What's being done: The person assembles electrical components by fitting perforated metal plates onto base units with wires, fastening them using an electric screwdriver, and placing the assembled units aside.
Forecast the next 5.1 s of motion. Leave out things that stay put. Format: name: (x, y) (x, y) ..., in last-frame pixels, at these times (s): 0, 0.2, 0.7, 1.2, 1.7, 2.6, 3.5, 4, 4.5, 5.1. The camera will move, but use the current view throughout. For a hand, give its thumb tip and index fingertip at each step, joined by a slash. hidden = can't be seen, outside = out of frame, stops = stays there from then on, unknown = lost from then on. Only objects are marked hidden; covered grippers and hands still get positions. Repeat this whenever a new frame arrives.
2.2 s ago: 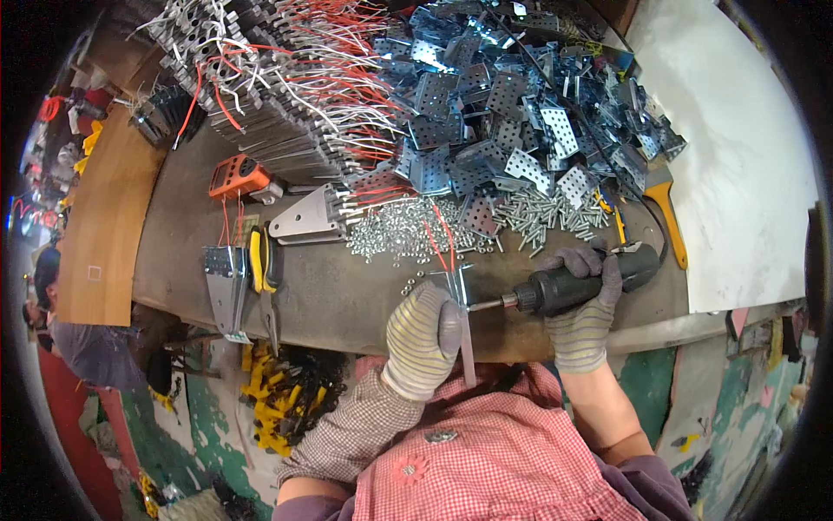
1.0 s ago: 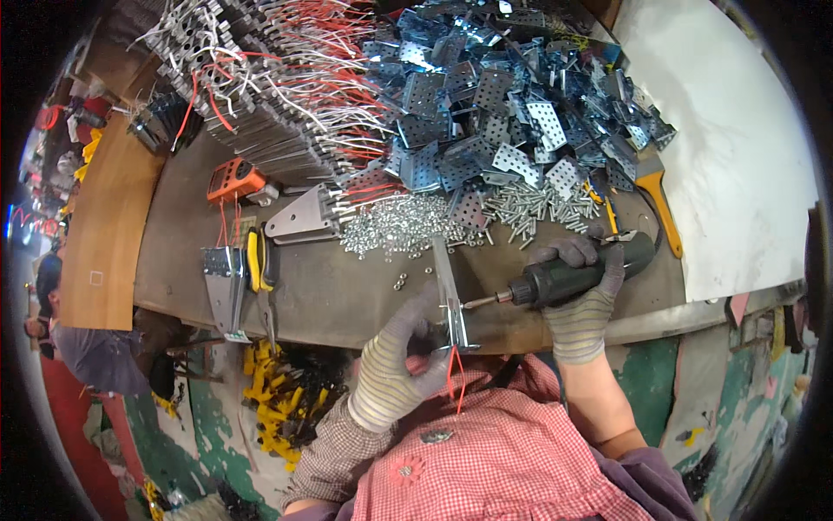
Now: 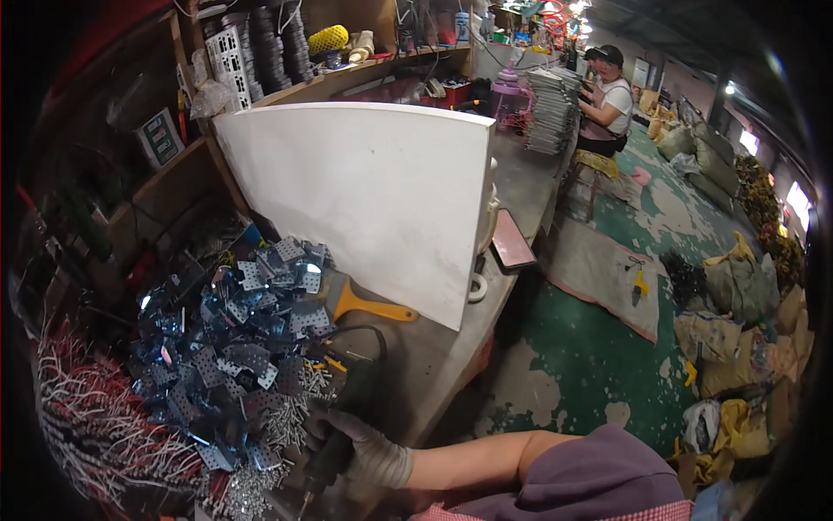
dark green electric screwdriver: (342, 423) (344, 425) (346, 422) (345, 421) (333, 434) (333, 441) (332, 442) (337, 431) (335, 438) (339, 440)
left hand: outside outside/(271, 520) outside/(278, 515) outside outside outside outside outside outside (305, 520)/(302, 520)
right hand: (331, 413)/(313, 406) (330, 413)/(313, 410) (332, 414)/(311, 406) (328, 415)/(311, 411) (324, 423)/(319, 428) (333, 420)/(328, 431) (324, 423)/(323, 435) (323, 415)/(322, 429) (322, 415)/(324, 433) (334, 412)/(327, 412)

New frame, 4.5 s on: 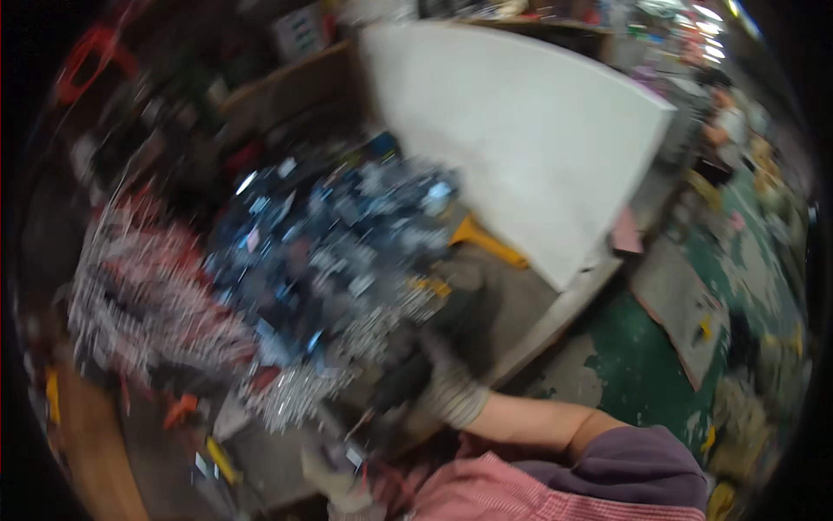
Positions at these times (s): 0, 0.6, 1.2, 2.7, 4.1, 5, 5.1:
dark green electric screwdriver: (423, 358) (417, 363) (413, 361) (455, 292) stops
wired metal unit with perforated plates: (344, 443) (339, 436) (336, 443) (198, 493) stops
triangular base with red and white wires: (232, 415) (232, 415) (232, 415) (227, 420) (338, 460) (361, 462) (353, 461)
perforated metal plate: hidden (328, 363) (328, 363) (333, 357) (328, 430) (349, 425) (342, 426)
left hand: (330, 445)/(324, 439) (346, 436)/(343, 436) (322, 428)/(317, 422) (249, 431)/(205, 404) (309, 452)/(344, 432) (338, 444)/(351, 437) (324, 446)/(354, 436)
right hand: (417, 332)/(410, 350) (426, 332)/(416, 332) (434, 323)/(419, 338) (345, 357)/(333, 355) (368, 363)/(351, 361) (370, 445)/(346, 441) (364, 427)/(349, 414)

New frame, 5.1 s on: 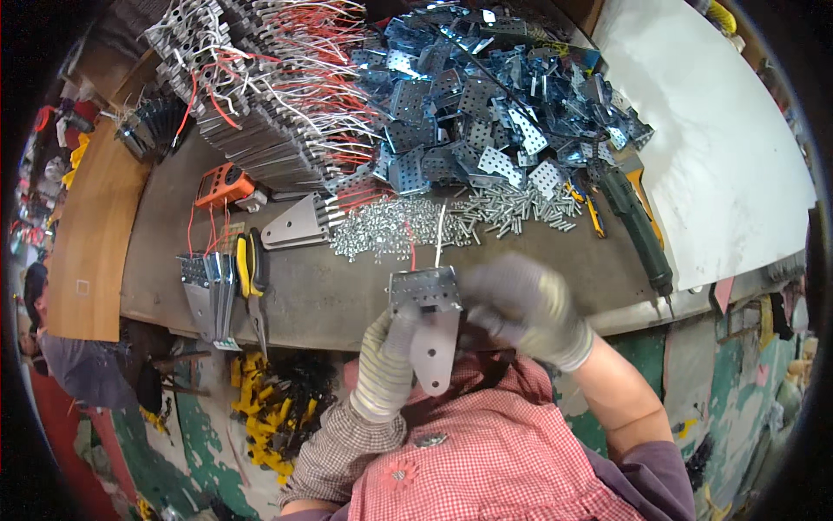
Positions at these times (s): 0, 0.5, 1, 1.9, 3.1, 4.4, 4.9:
dark green electric screwdriver: (634, 224) (634, 224) (634, 224) (634, 224) (634, 224) (567, 263) (569, 262)
triangular base with red and white wires: (432, 336) (425, 329) (450, 334) (515, 255) (474, 299) (452, 312) (453, 308)
perforated metal plate: (424, 289) (414, 284) (443, 284) hidden (477, 280) (446, 284) (452, 280)
perforated metal plate: hidden hidden hidden (457, 188) (444, 276) (436, 287) (442, 282)
left hand: (412, 303)/(439, 307) (403, 312)/(437, 298) (438, 320)/(451, 296) (435, 239)/(437, 226) (450, 312)/(421, 251) (455, 309)/(435, 260) (434, 304)/(404, 255)
right hand: (478, 304)/(473, 279) (483, 241)/(477, 220) (449, 318)/(442, 297) (524, 276)/(518, 222) (456, 353)/(457, 268) (595, 244)/(588, 232) (596, 245)/(585, 232)

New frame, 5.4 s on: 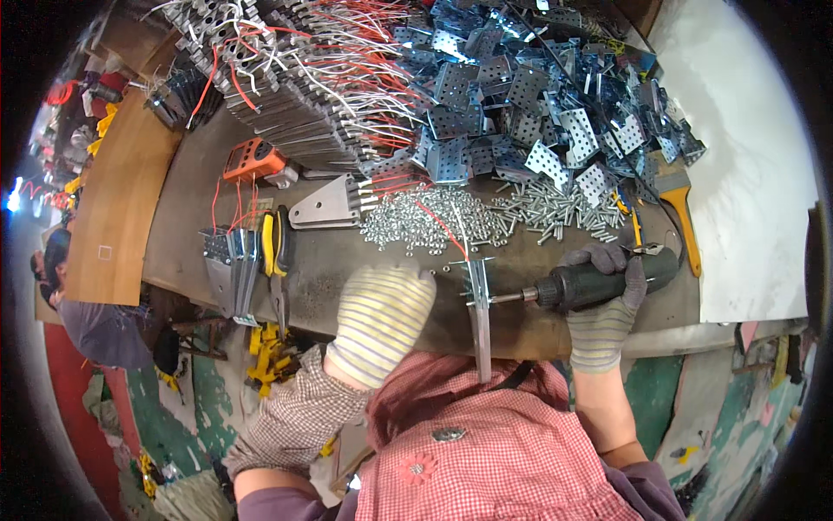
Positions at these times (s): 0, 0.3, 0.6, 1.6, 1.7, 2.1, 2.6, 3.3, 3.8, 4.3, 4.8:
triangular base with red and white wires: (480, 319) (479, 318) (481, 319) (483, 322) (482, 322) (480, 323) (474, 303) (480, 291) stops
perforated metal plate: (483, 283) (480, 282) (482, 282) (485, 284) (484, 283) (480, 284) (487, 331) (494, 320) (495, 320) (494, 320) (489, 330)
perforated metal plate: (472, 284) (470, 283) (473, 282) (475, 283) (474, 283) (470, 285) (477, 334) (483, 324) (484, 322) (483, 324) (481, 333)
left hand: (414, 294)/(413, 284) (431, 298)/(432, 279) (459, 310)/(453, 294) (472, 299)/(467, 299) (473, 300)/(467, 299) (434, 260)/(445, 277) (469, 368)/(468, 304) (426, 277)/(428, 262) (449, 301)/(444, 291) (467, 313)/(458, 303) (476, 307)/(464, 306)
right hand: (642, 267)/(631, 232) (639, 264)/(629, 239) (639, 266)/(629, 247) (643, 265)/(629, 253) (641, 264)/(627, 251) (660, 272)/(630, 231) (662, 275)/(644, 253) (659, 273)/(641, 251) (660, 272)/(644, 252) (658, 269)/(638, 252) (653, 270)/(634, 251)

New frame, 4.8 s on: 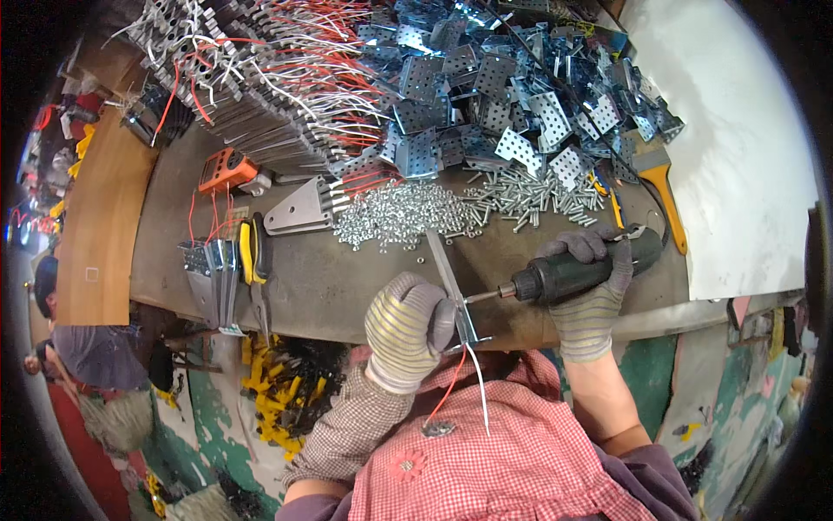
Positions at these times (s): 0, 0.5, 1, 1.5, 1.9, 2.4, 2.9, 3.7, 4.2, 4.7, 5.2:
dark green electric screwdriver: (586, 267) (587, 266) (587, 262) (663, 205) (647, 199) (654, 230) stops
triangular base with red and white wires: (450, 284) (454, 288) (458, 300) (187, 291) stops
triangular base with two red wires: (298, 208) (298, 208) (298, 208) (298, 208) (298, 208) (301, 210) (386, 309) (449, 345) (427, 344) (420, 341) (417, 336)
perforated metal plate: (459, 327) (464, 330) (461, 330) (169, 269) (172, 267) stops
perforated metal plate: hidden hidden hidden hidden hidden (485, 164) (473, 251) (479, 312) (423, 305) (418, 296) (415, 287)
left hand: (454, 301)/(442, 301) (458, 304)/(451, 298) (439, 284)/(451, 265) (202, 283)/(175, 283) (228, 269)/(190, 262) (296, 236)/(280, 176) (344, 303)/(403, 270) (453, 359)/(459, 312) (391, 317)/(441, 309) (404, 313)/(431, 301) (404, 302)/(432, 300)
right hand: (636, 250)/(614, 232) (627, 244)/(608, 227) (634, 240)/(603, 213) (663, 244)/(676, 199) (664, 246)/(679, 202) (523, 193)/(507, 171) (492, 264)/(484, 253) (487, 315)/(499, 297) (522, 226)/(505, 203) (511, 216)/(499, 196) (494, 276)/(485, 208)

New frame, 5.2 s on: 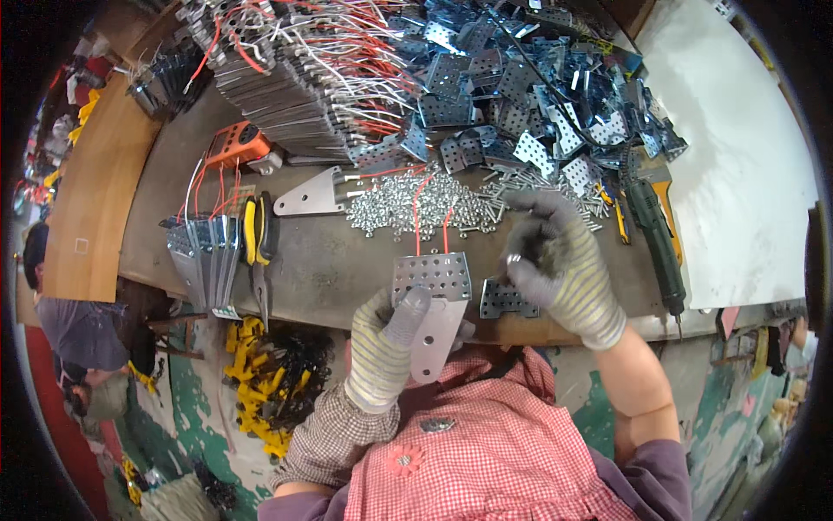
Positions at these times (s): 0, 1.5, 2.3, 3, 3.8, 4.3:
dark green electric screwdriver: (653, 237) (653, 237) (653, 237) (653, 237) (648, 228) (630, 262)
triangular base with two red wires: (431, 326) (492, 281) (501, 315) (485, 318) (481, 310) (478, 310)
perforated metal plate: (432, 276) (474, 237) hidden hidden (485, 272) (482, 271)
perforated metal plate: (508, 300) hidden (494, 269) (469, 274) stops
left hand: (424, 289)/(446, 291) (477, 305)/(484, 268) (466, 267)/(471, 240) (443, 270)/(446, 248) (485, 303)/(473, 245) (484, 303)/(468, 246)
right hand: (510, 270)/(506, 204) (487, 313)/(476, 267) (524, 328)/(490, 258) (507, 332)/(471, 263) (643, 260)/(665, 216) (651, 250)/(639, 224)

